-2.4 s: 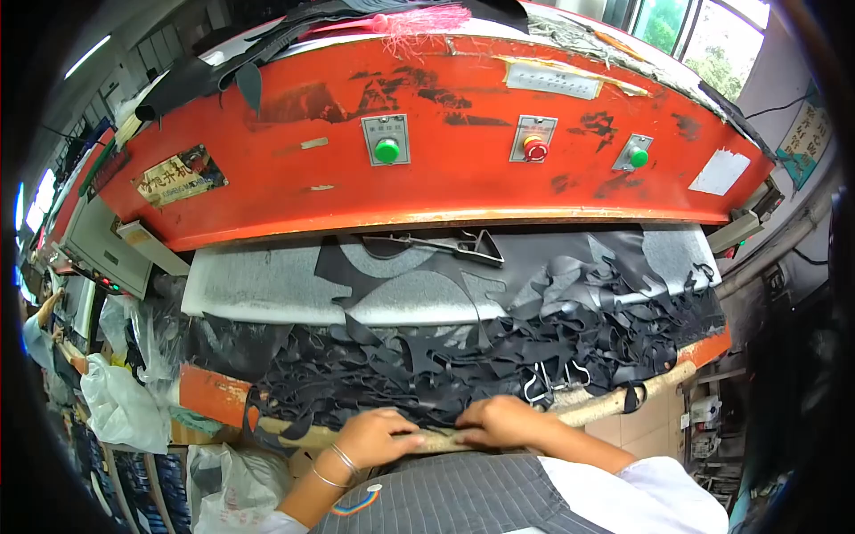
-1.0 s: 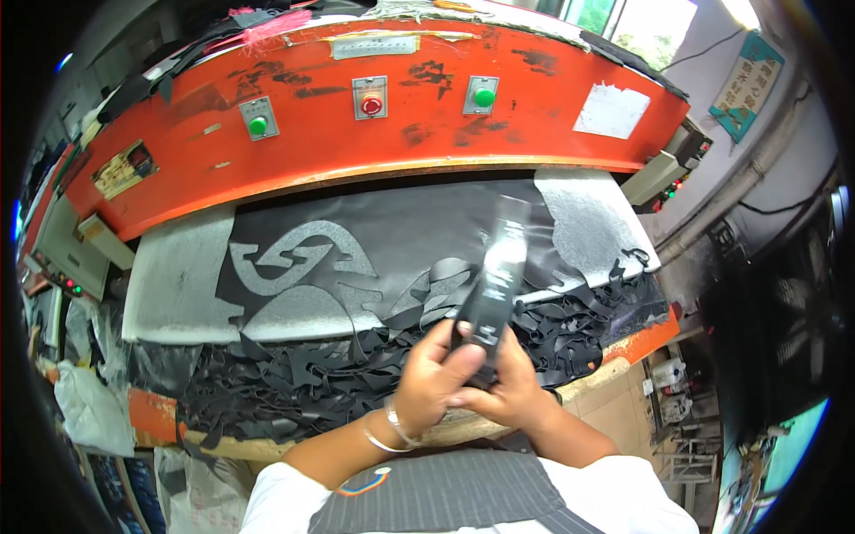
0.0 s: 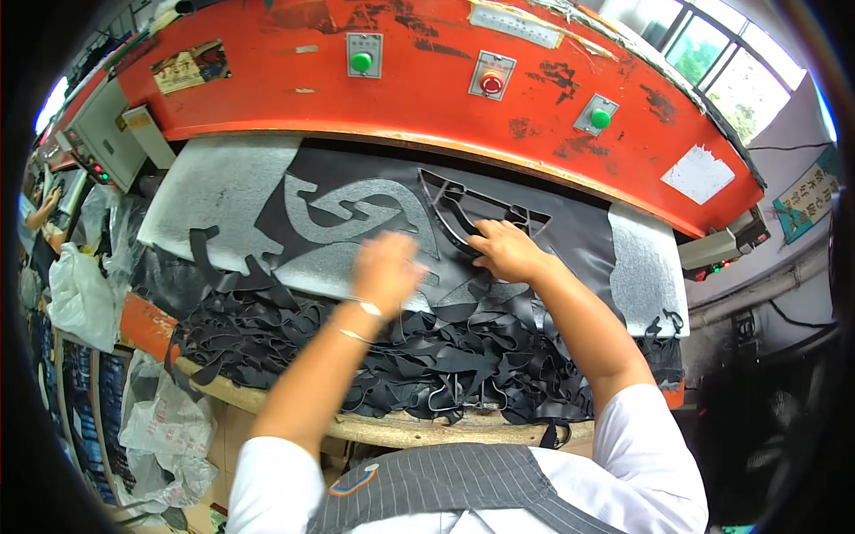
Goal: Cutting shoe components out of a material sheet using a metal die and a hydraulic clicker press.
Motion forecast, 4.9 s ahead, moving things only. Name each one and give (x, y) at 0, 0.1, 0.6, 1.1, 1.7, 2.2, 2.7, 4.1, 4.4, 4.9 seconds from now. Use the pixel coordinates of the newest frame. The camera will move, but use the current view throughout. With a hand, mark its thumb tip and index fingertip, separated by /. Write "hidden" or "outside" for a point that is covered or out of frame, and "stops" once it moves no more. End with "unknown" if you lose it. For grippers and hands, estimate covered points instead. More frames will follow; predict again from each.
curved metal cutting die: (481, 214) (478, 214) (478, 231) (481, 235) (476, 239) hidden hidden (531, 245) (567, 325) (676, 403)
sliding press table with white cutting board: (407, 287) (407, 287) (407, 287) (407, 287) (425, 292) (436, 306) (436, 341) (483, 344) stops
left hand: (417, 274)/(410, 250) (488, 327)/(484, 289) (435, 258)/(435, 242) (438, 270)/(436, 252) (429, 259)/(423, 248) (331, 152)/(317, 168) (421, 435)/(414, 401) (466, 349)/(454, 322) (529, 380)/(534, 363) (642, 395)/(645, 410)
right hand: (477, 264)/(467, 241) (473, 266)/(463, 242) (498, 277)/(509, 238) (505, 281)/(525, 263) (497, 284)/(517, 245) (583, 157)/(609, 144) (480, 436)/(475, 397) (515, 327)/(536, 291) (531, 439)/(542, 385) (686, 396)/(689, 385)

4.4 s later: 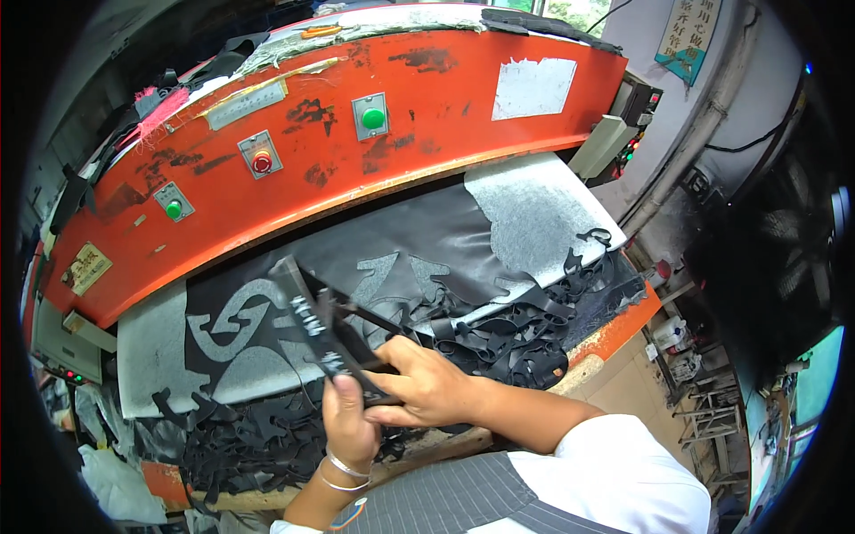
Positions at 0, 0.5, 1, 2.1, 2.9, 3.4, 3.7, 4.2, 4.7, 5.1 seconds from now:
curved metal cutting die: (337, 327) (520, 355) (395, 248) (386, 261) (383, 263) (368, 262) (370, 268) (445, 253) (462, 258) (458, 263)
left hand: (336, 375)/(361, 352) (486, 352)/(518, 357) (190, 432)/(191, 441) (337, 314)/(328, 304) (324, 319)/(316, 304) (327, 314)/(318, 302) (334, 311)/(322, 300) (335, 310)/(323, 298) (454, 349)/(451, 329) (456, 391)/(442, 364)
right hand: (372, 419)/(358, 374) (535, 345)/(519, 340) (441, 228)/(447, 229) (443, 280)/(433, 233) (436, 272)/(428, 236) (401, 258)/(381, 229) (366, 241)/(359, 237) (449, 219)/(460, 218) (477, 236)/(480, 238) (477, 236)/(484, 240)

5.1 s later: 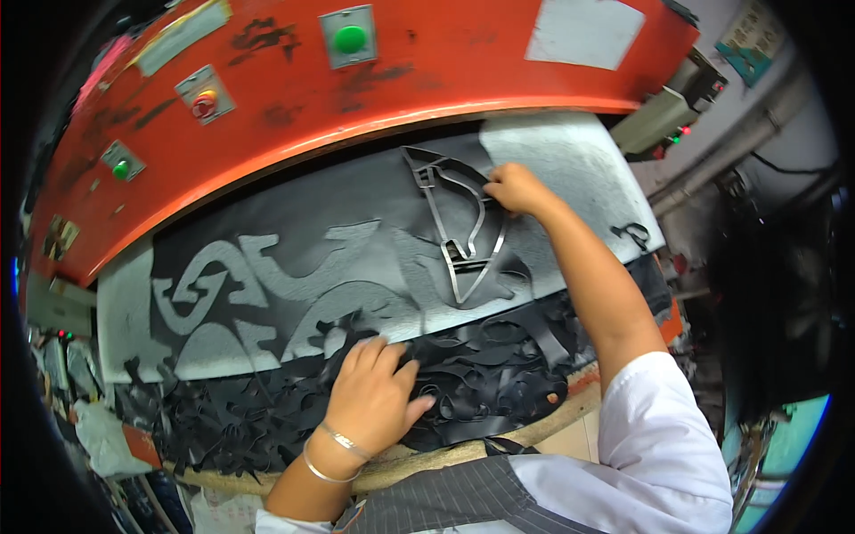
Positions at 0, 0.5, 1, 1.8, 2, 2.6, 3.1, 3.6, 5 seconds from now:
curved metal cutting die: (460, 220) (459, 219) (465, 217) (461, 220) (461, 220) (457, 218) (459, 221) (439, 227) (431, 220)
left hand: (428, 399)/(415, 362) (463, 338)/(452, 308) (481, 360)/(472, 340) (491, 373)/(482, 349) (491, 376)/(482, 351) (481, 385)/(468, 363) (491, 377)/(480, 356) unknown
right hand: (488, 190)/(496, 196) (501, 272)/(496, 224) (496, 268)/(505, 235) (501, 268)/(505, 233) (499, 269)/(503, 233) (493, 275)/(492, 233) (500, 278)/(497, 233) (500, 255)/(493, 223) (497, 319)/(499, 293)

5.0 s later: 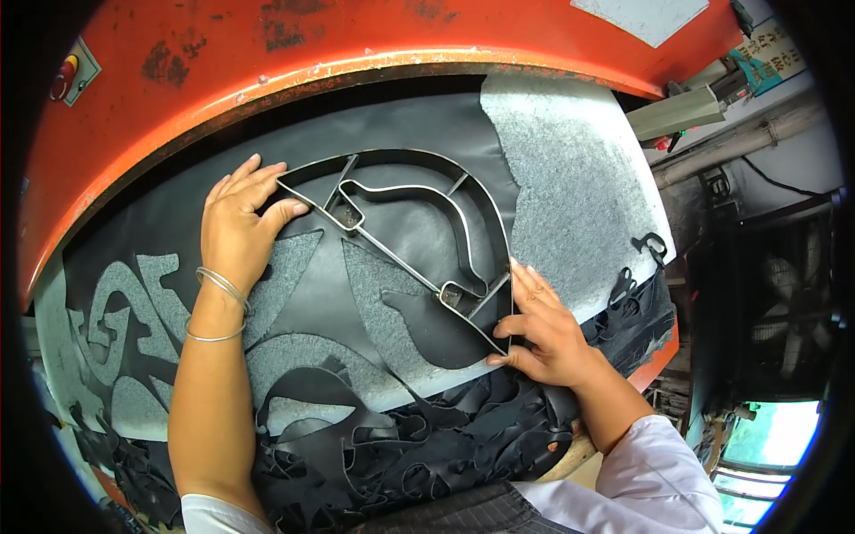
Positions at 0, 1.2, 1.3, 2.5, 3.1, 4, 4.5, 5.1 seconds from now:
curved metal cutting die: (412, 240) (408, 239) (408, 239) (410, 236) (447, 265) (447, 265) (447, 265) (397, 200)
sliding press table with white cutting board: (361, 307) (361, 307) (361, 307) (349, 332) (281, 487) (340, 473) (360, 414) (318, 255)
left hand: (294, 206)/(281, 179) (294, 201)/(283, 178) (294, 201)/(284, 179) (293, 200)/(271, 162) unknown
right hand: (493, 362)/(500, 331) (495, 363)/(505, 330) (495, 362)/(505, 329) (481, 343)/(487, 308) (439, 423)/(475, 351) (428, 508)/(423, 488) (414, 498)/(409, 473) (438, 275)/(442, 255)

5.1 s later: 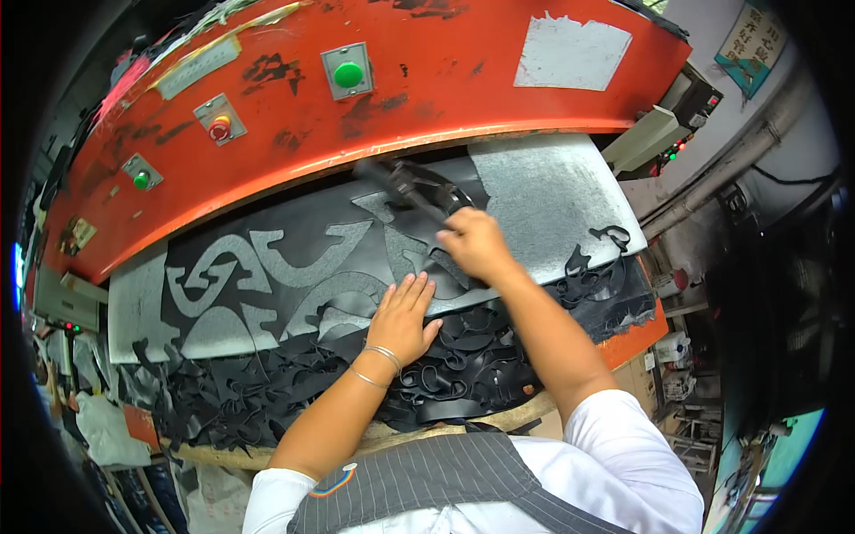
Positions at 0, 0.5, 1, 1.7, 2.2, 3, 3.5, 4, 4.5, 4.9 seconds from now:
curved metal cutting die: (421, 194) (549, 288) (373, 373) (466, 376) (463, 376) (423, 398) (426, 398) (444, 391) (457, 375) (491, 384)
stack of black cut shoe pieces: hidden (525, 272) (329, 362) (205, 406) (201, 401) (137, 370) (166, 388) hidden hidden hidden
left hand: (438, 322)/(430, 282) (473, 326)/(450, 246) (308, 360)/(312, 352) (191, 396)/(183, 383) (189, 391)/(188, 385) (116, 378)/(106, 356) (152, 395)/(146, 374) (114, 401)/(120, 400) unknown
right hand: (444, 238)/(449, 229) (560, 342)/(554, 334) (418, 417)/(412, 408) (495, 421)/(487, 407) (471, 428)/(465, 401) (387, 419)/(368, 406) (352, 435)/(336, 417) (403, 422)/(409, 417) (441, 405)/(446, 403) (421, 429)/(426, 403)

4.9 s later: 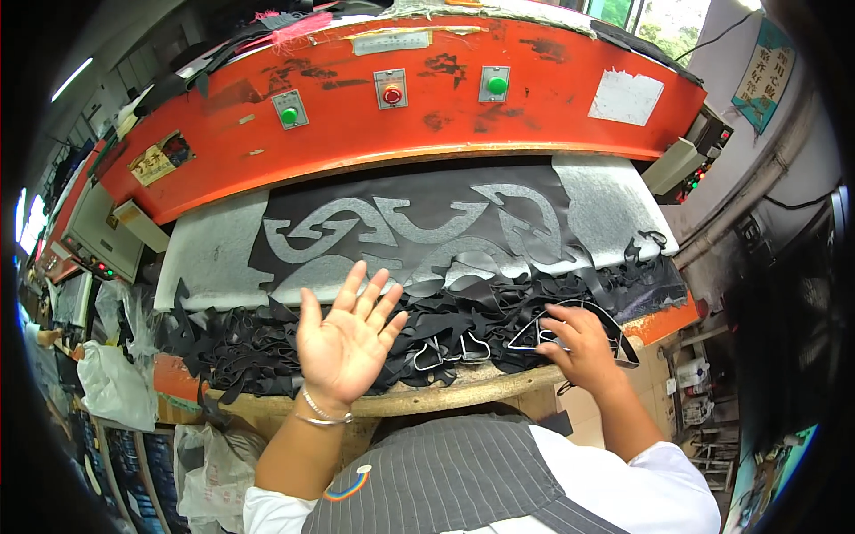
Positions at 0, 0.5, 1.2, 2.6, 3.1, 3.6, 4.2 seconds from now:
curved metal cutting die: (577, 334) (563, 332) (563, 332) (604, 301) (613, 294) (549, 322) (581, 326)
left hand: (306, 287)/(365, 262) (405, 406)/(420, 334) unknown
right hand: (535, 354)/(543, 328) (393, 268)/(365, 285) (486, 251)/(485, 248) (622, 333)/(636, 298) (634, 324)/(646, 289) (573, 330)/(577, 300) (476, 368)/(467, 355)

